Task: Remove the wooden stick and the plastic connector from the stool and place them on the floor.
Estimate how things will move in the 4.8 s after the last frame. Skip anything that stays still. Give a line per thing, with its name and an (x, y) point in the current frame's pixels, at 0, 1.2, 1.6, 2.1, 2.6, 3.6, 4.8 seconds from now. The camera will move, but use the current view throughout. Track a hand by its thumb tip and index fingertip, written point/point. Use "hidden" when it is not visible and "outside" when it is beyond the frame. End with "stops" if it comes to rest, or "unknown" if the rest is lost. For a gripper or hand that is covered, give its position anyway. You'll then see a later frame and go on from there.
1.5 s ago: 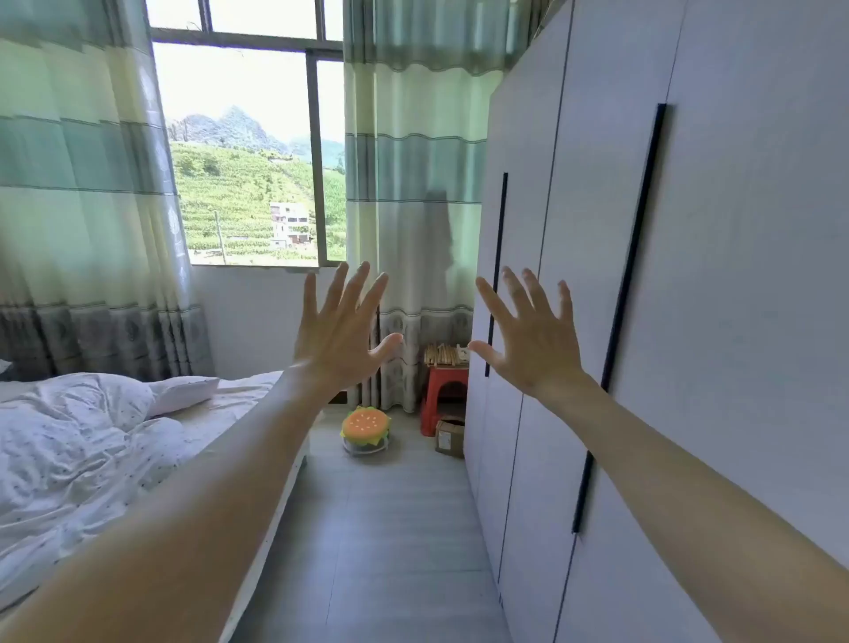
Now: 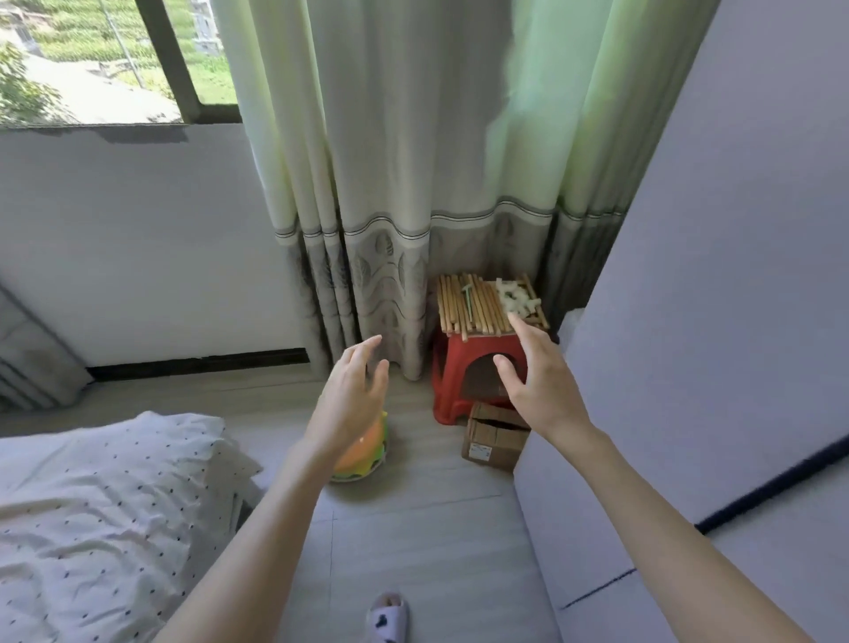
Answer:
slatted wooden shelf panels: (499, 309) (490, 285) (492, 313) (486, 312) (475, 314) (441, 375) (405, 623)
bundle of wooden sticks: (471, 305) (470, 292) (465, 320) (462, 321) (448, 319) (419, 357) (427, 595)
small green mallet: (467, 298) (470, 275) (467, 303) (464, 305) (450, 298) (420, 339) (430, 588)
handful of white plastic connectors: hidden (501, 261) (503, 286) (502, 288) (498, 293) (477, 383) outside
handful of white plastic connectors: hidden (509, 279) (511, 307) (509, 311) (498, 318) (431, 406) (368, 618)
white plastic connector: hidden (521, 263) (525, 289) (525, 294) (519, 302) (452, 414) (349, 641)
pair of white plastic connectors: hidden hidden (514, 285) (513, 288) (511, 295) (485, 399) outside
left hand: (383, 359)/(379, 332) (455, 267)/(458, 273) (438, 291)/(446, 297) (437, 293)/(445, 298) (426, 283)/(435, 291) (429, 307)/(426, 325) (462, 585)/(450, 588)
right hand: (497, 353)/(509, 309) (531, 271)/(534, 279) (541, 297)/(533, 315) (535, 302)/(525, 310) (530, 312)/(516, 318) (466, 431)/(451, 420) outside

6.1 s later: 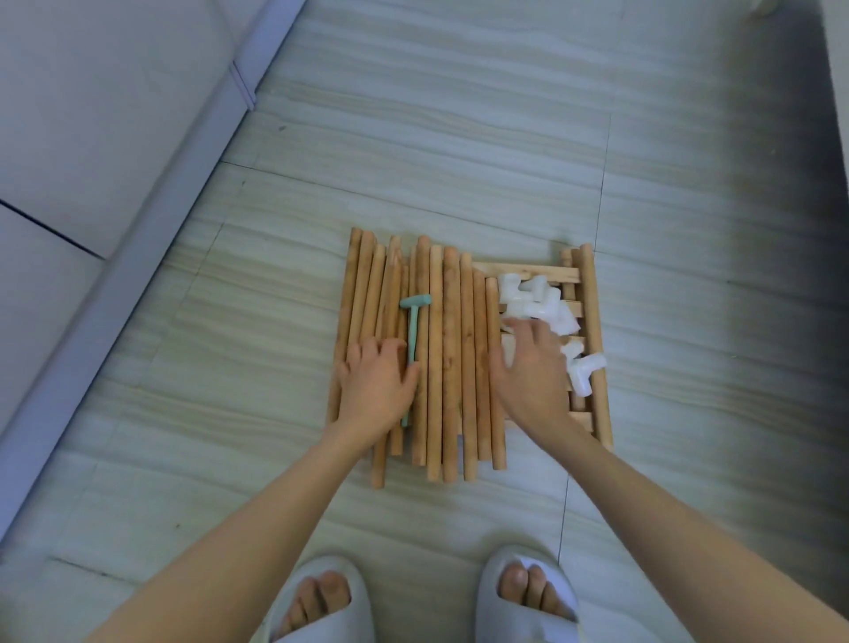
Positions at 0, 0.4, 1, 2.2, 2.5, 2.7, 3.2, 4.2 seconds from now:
bundle of wooden sticks: (422, 353) (422, 353) (422, 353) (411, 352) (423, 353) (422, 356) (417, 371) (200, 264)
small green mallet: (413, 338) (359, 303) (223, 325) (216, 330) stops
left hand: (413, 357)/(400, 338) (350, 319)/(353, 325) (222, 359)/(212, 341) (389, 340)/(362, 317) (409, 336)/(391, 328) (411, 321)/(388, 320) (414, 339)/(399, 332) (217, 304)/(153, 267)
right hand: (498, 342)/(505, 325) (440, 356)/(440, 322) (429, 341)/(430, 301) (436, 323)/(458, 321) (429, 320)/(451, 319) (428, 318)/(437, 324) (405, 323)/(407, 326) (230, 303)/(234, 294)

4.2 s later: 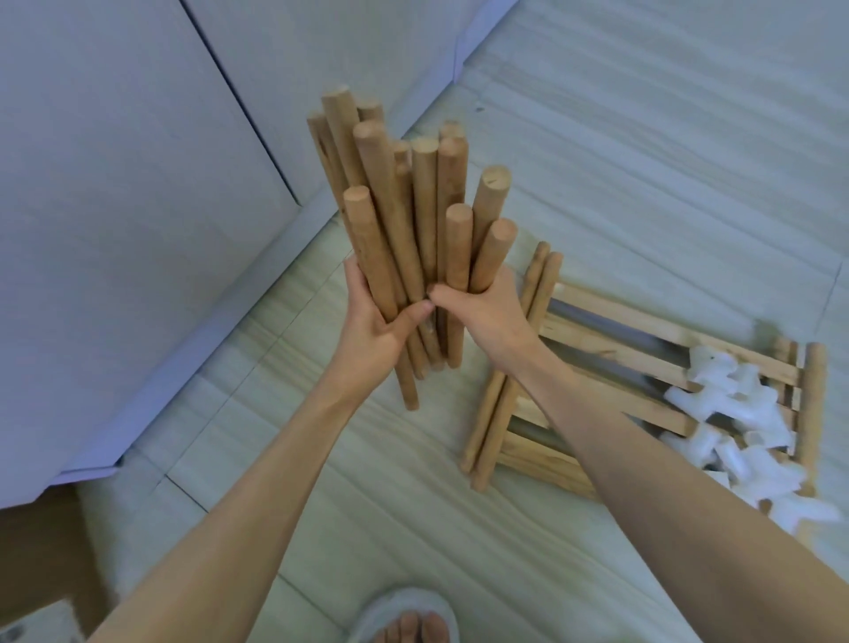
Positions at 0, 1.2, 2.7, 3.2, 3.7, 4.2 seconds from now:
bundle of wooden sticks: (414, 245) (459, 284) (315, 343) (322, 344) (313, 347) (313, 349)
left hand: (429, 298)/(384, 240) (436, 337)/(419, 291) (309, 317)/(295, 293) (313, 323)/(287, 309) (315, 329)/(293, 310) (320, 343)/(301, 310)
right hand: (430, 296)/(448, 293) (427, 340)/(417, 310) (338, 318)/(327, 328) (333, 345)/(333, 341) (335, 344)/(335, 343) (359, 343)/(347, 335)

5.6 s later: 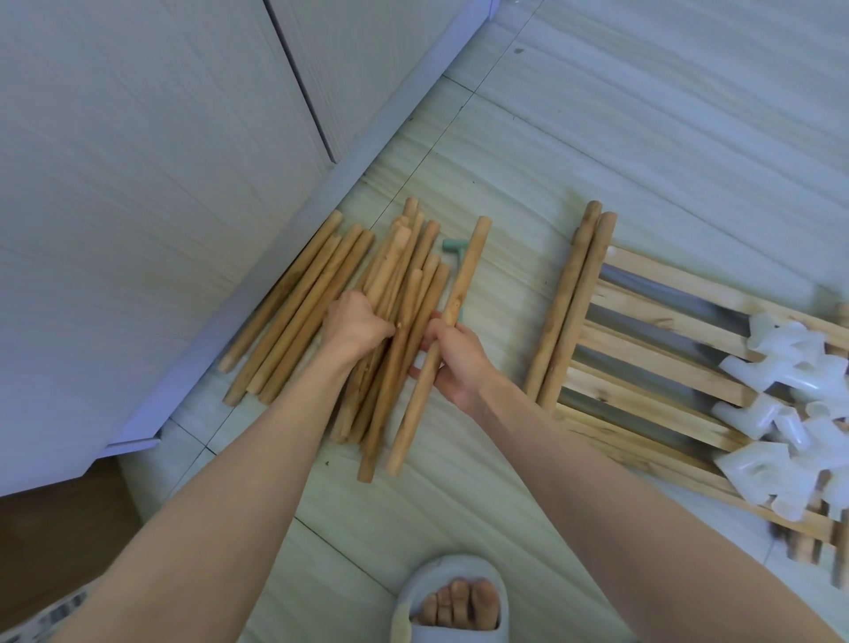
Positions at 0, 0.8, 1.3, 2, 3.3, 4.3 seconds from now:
bundle of wooden sticks: (365, 331) (337, 342) (348, 333) (357, 336) (360, 347) (352, 334)
left hand: (393, 327)/(375, 314) (384, 353)/(367, 323) (396, 355)/(368, 326) (411, 375)/(405, 317) (394, 412)/(366, 367) (430, 388)/(418, 349)
right hand: (421, 343)/(412, 326) (424, 357)/(419, 344) (427, 372)/(417, 359) (436, 377)/(423, 384) (464, 330)/(476, 294) (449, 275)/(450, 260)

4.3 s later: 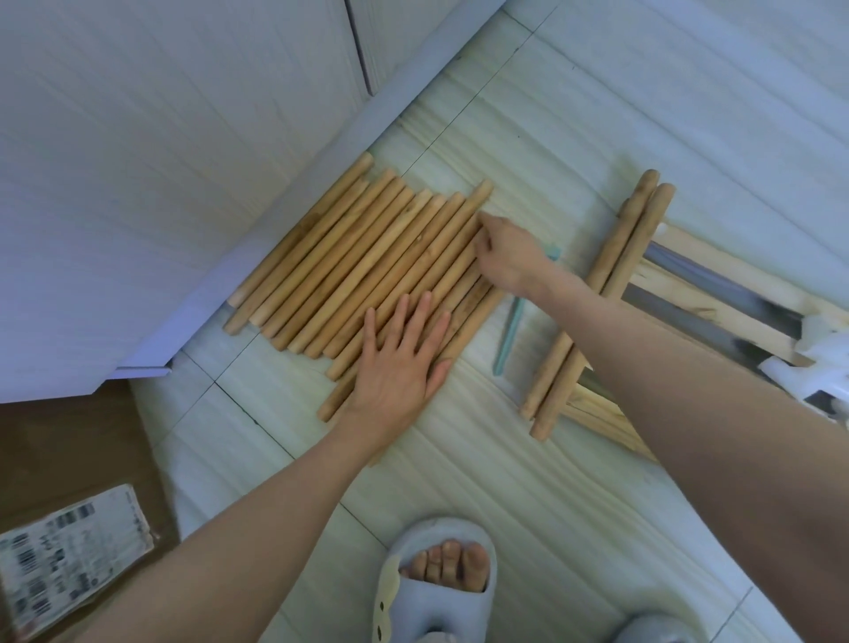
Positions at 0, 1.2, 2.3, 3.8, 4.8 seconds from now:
bundle of wooden sticks: (371, 285) (390, 283) stops
handful of white plastic connectors: (816, 361) (816, 361) (816, 361) (816, 361) (796, 380)
left hand: (446, 352)/(437, 311) (391, 352)/(364, 308) (342, 345)/(310, 310) (721, 427)/(797, 377) (816, 387)/(825, 356)
right hand: (480, 236)/(482, 220) (498, 288)/(506, 244) (480, 205)/(488, 176) (780, 441)/outside (740, 496)/(784, 446)

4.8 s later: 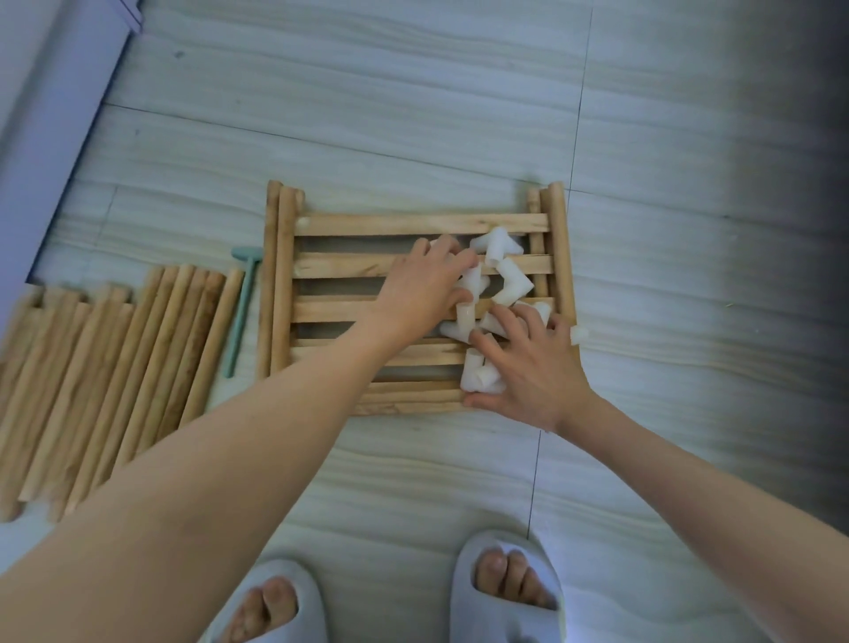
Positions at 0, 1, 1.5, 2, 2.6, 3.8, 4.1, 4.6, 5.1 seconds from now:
handful of white plastic connectors: (467, 285) (297, 285) (49, 468) outside outside hidden hidden outside outside
handful of white plastic connectors: (488, 365) (379, 317) (41, 433) outside outside stops
white plastic connector: hidden (515, 306) (515, 306) (515, 306) (515, 306) (504, 319) (498, 310) (133, 461) outside
white plastic connector: hidden (560, 314) (560, 314) (560, 314) (560, 314) (541, 360) (563, 338) (237, 445) outside
left hand: (469, 285)/(468, 257) (304, 239)/(299, 256) outside outside outside (499, 327)/(503, 292) (493, 313)/(492, 296) (129, 487)/(122, 476) outside
right hand: (468, 401)/(484, 340) (380, 330)/(393, 280) (81, 414)/(126, 401) (7, 575)/(49, 557) (55, 474)/(95, 470) (541, 381)/(546, 359) (567, 341)/(564, 328) (230, 423)/(244, 415) outside/(28, 539)

